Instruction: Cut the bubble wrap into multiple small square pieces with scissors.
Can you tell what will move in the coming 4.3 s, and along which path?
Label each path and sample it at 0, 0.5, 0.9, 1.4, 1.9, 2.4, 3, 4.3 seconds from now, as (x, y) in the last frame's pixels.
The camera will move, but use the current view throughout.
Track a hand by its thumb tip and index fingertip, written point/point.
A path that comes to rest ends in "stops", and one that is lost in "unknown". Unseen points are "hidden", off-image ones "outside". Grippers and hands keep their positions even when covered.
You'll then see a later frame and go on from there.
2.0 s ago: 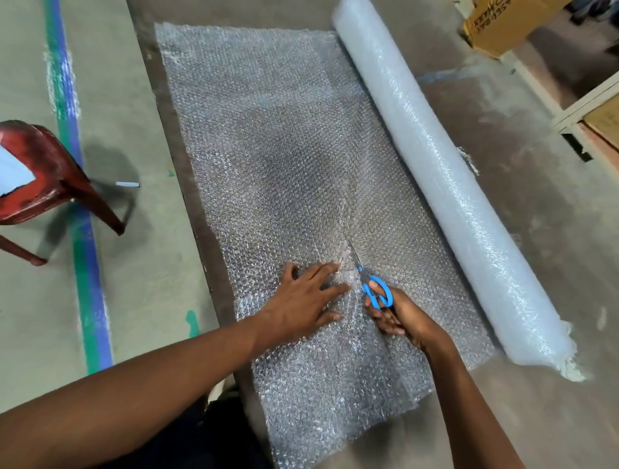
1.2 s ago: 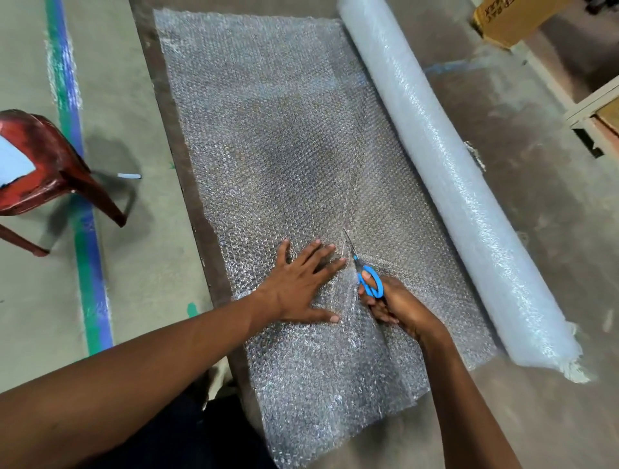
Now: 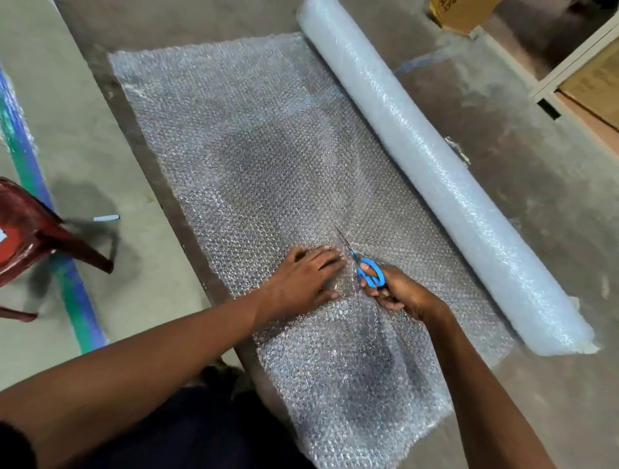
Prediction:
blue-handled scissors: (361, 261) (356, 255) (349, 242) (341, 227) (329, 212) (321, 196) (313, 190) (288, 151)
left hand: (339, 294)/(345, 257) (337, 294)/(344, 259) (337, 295)/(342, 261) (330, 295)/(342, 263) (324, 287)/(339, 263) (316, 260)/(335, 242) (291, 214)/(292, 181) (280, 214)/(291, 187)
right hand: (361, 262)/(361, 283) (357, 257)/(358, 277) (351, 245)/(352, 266) (339, 228)/(343, 250) (331, 213)/(332, 235) (321, 197)/(324, 220) (315, 189)/(316, 209) (290, 150)/(291, 174)

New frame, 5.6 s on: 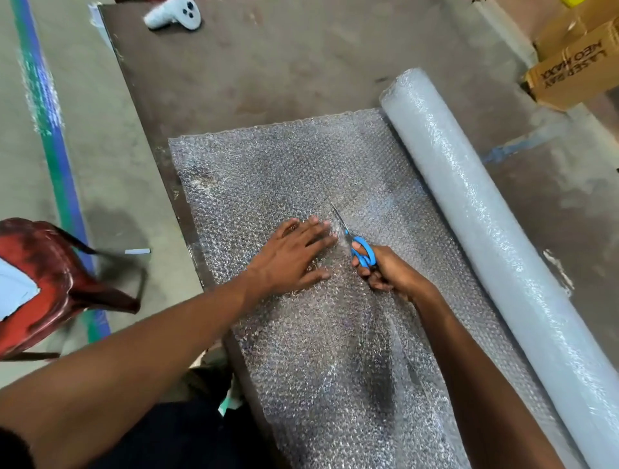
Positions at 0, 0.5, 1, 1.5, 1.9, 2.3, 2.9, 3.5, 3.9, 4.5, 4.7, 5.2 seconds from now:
blue-handled scissors: (352, 240) (342, 221) (328, 194) (322, 185) (317, 176) (310, 164) (304, 152) (296, 136) (293, 127) (302, 111) (307, 126) (329, 233)
left hand: (330, 270)/(333, 233) (326, 271)/(330, 234) (324, 275)/(329, 236) (304, 204)/(306, 173) (301, 206)/(305, 174) (300, 205)/(302, 174) (300, 205)/(302, 173) (299, 204)/(303, 176) (299, 204)/(302, 176) (299, 205)/(302, 175) (300, 205)/(304, 175) (304, 212)/(298, 178)
right hand: (353, 240)/(351, 264) (343, 224)/(341, 245) (326, 191)/(324, 218) (322, 182)/(319, 210) (317, 179)/(316, 200) (311, 167)/(309, 189) (304, 155)/(304, 175) (294, 136)/(295, 160) (292, 130)/(294, 151) (299, 112)/(298, 132) (305, 125)/(304, 153) (324, 248)/(324, 258)

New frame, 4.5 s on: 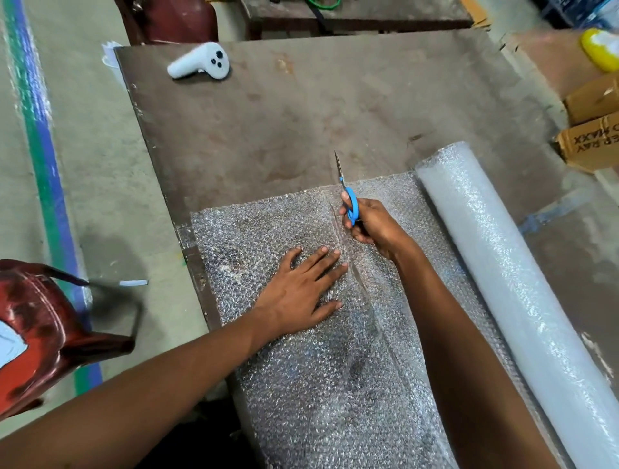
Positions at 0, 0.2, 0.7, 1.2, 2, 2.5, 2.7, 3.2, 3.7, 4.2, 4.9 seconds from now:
blue-handled scissors: (347, 191) (354, 212) (381, 346) outside outside outside outside outside outside outside outside
long bubble wrap sheet: (319, 367) (319, 367) (319, 367) (319, 367) (319, 367) (336, 363) (337, 361) (347, 364) (345, 365) (345, 368) (342, 371)
left hand: (341, 300)/(343, 260) (343, 300)/(345, 260) (349, 312)/(338, 264) outside outside outside outside outside outside outside outside
right hand: (343, 193)/(341, 213) (352, 212)/(348, 240) (376, 366)/(374, 373) outside outside outside outside outside outside outside outside

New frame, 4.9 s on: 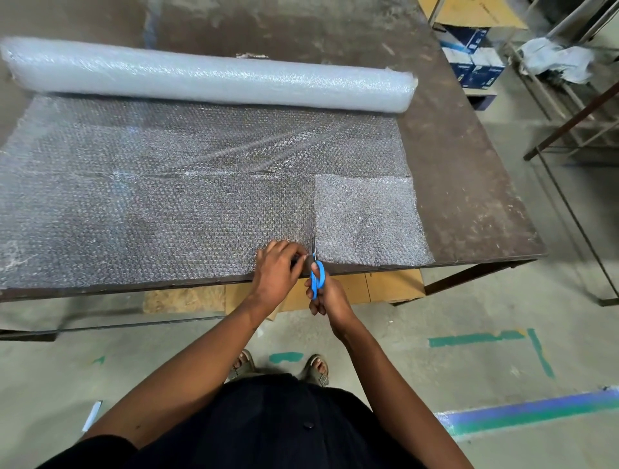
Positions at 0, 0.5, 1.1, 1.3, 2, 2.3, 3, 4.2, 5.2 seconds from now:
blue-handled scissors: (316, 269) (319, 270) (316, 254) (316, 254) (315, 245) (316, 245) (315, 233) (313, 219) (314, 205)
left hand: (301, 256)/(302, 254) (298, 254)/(298, 251) (296, 258)/(296, 253) (296, 257)/(296, 254) (295, 256)/(294, 253) (294, 254)/(292, 252) (287, 250)/(293, 240) (288, 254)/(291, 233) (287, 255)/(289, 239)
right hand: (314, 264)/(305, 288) (313, 268)/(308, 290) (313, 251)/(304, 273) (311, 255)/(305, 275) (313, 241)/(305, 264) (310, 245)/(307, 264) (313, 227)/(305, 250) (307, 216)/(305, 238) (309, 200)/(307, 223)

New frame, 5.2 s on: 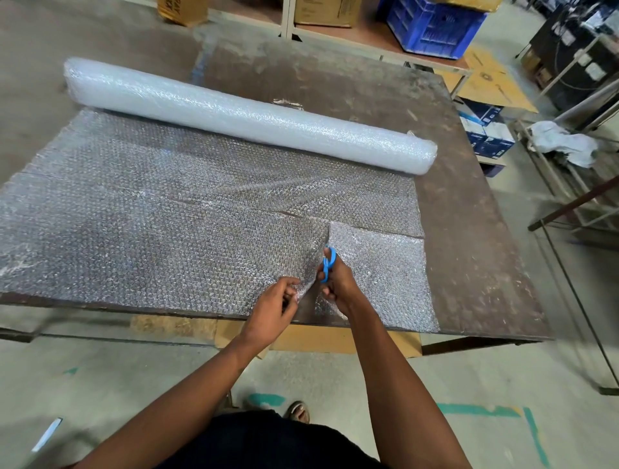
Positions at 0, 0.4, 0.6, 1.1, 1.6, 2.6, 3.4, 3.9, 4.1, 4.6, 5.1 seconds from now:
blue-handled scissors: (329, 254) (328, 253) (329, 248) (330, 249) (358, 268) (387, 275) (286, 244) (277, 260) (284, 258) (292, 256) (262, 264)
long bubble wrap sheet: (201, 256) (200, 258) (200, 257) (178, 256) (166, 253) stops
small bubble wrap square: (381, 276) (381, 276) (381, 276) (381, 276) (381, 276) (400, 280) (298, 251) (291, 262) (287, 262) (279, 254) (275, 266)
left hand: (294, 300)/(298, 284) (291, 299)/(300, 290) (292, 300)/(299, 292) (292, 299)/(298, 288) (320, 309)/(320, 282) (371, 275)/(353, 270) (269, 258)/(271, 253) (255, 269)/(244, 222) (260, 262)/(255, 214) (247, 262)/(253, 222) (230, 271)/(233, 230)
right hand: (325, 249)/(318, 270) (325, 246)/(318, 267) (325, 242)/(320, 263) (332, 252)/(322, 262) (361, 281)/(367, 283) (387, 287)/(389, 284) (283, 263)/(289, 257) (277, 276)/(283, 270) (284, 274)/(291, 267) (283, 270)/(293, 261) (262, 280)/(272, 275)

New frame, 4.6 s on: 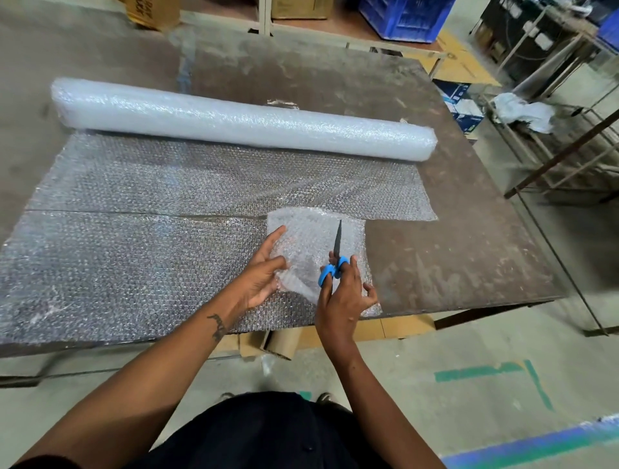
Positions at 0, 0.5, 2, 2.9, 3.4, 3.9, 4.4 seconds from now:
blue-handled scissors: (335, 259) (300, 270) (328, 238) (271, 316) (266, 359) (263, 357) (263, 350)
long bubble wrap sheet: (174, 273) (174, 273) (174, 273) (206, 265) (211, 263) stops
small bubble wrap square: (319, 258) (311, 270) (332, 263) (327, 266) stops
left hand: (290, 271)/(288, 231) (268, 282)/(265, 240) (304, 274)/(286, 241) (255, 328)/(256, 311) (256, 322)/(257, 311) stops
right hand: (329, 274)/(336, 263) (304, 286)/(311, 279) (333, 251)/(335, 241) (268, 320)/(260, 343) (267, 369)/(253, 387) (263, 358)/(250, 383) (259, 356)/(252, 375)

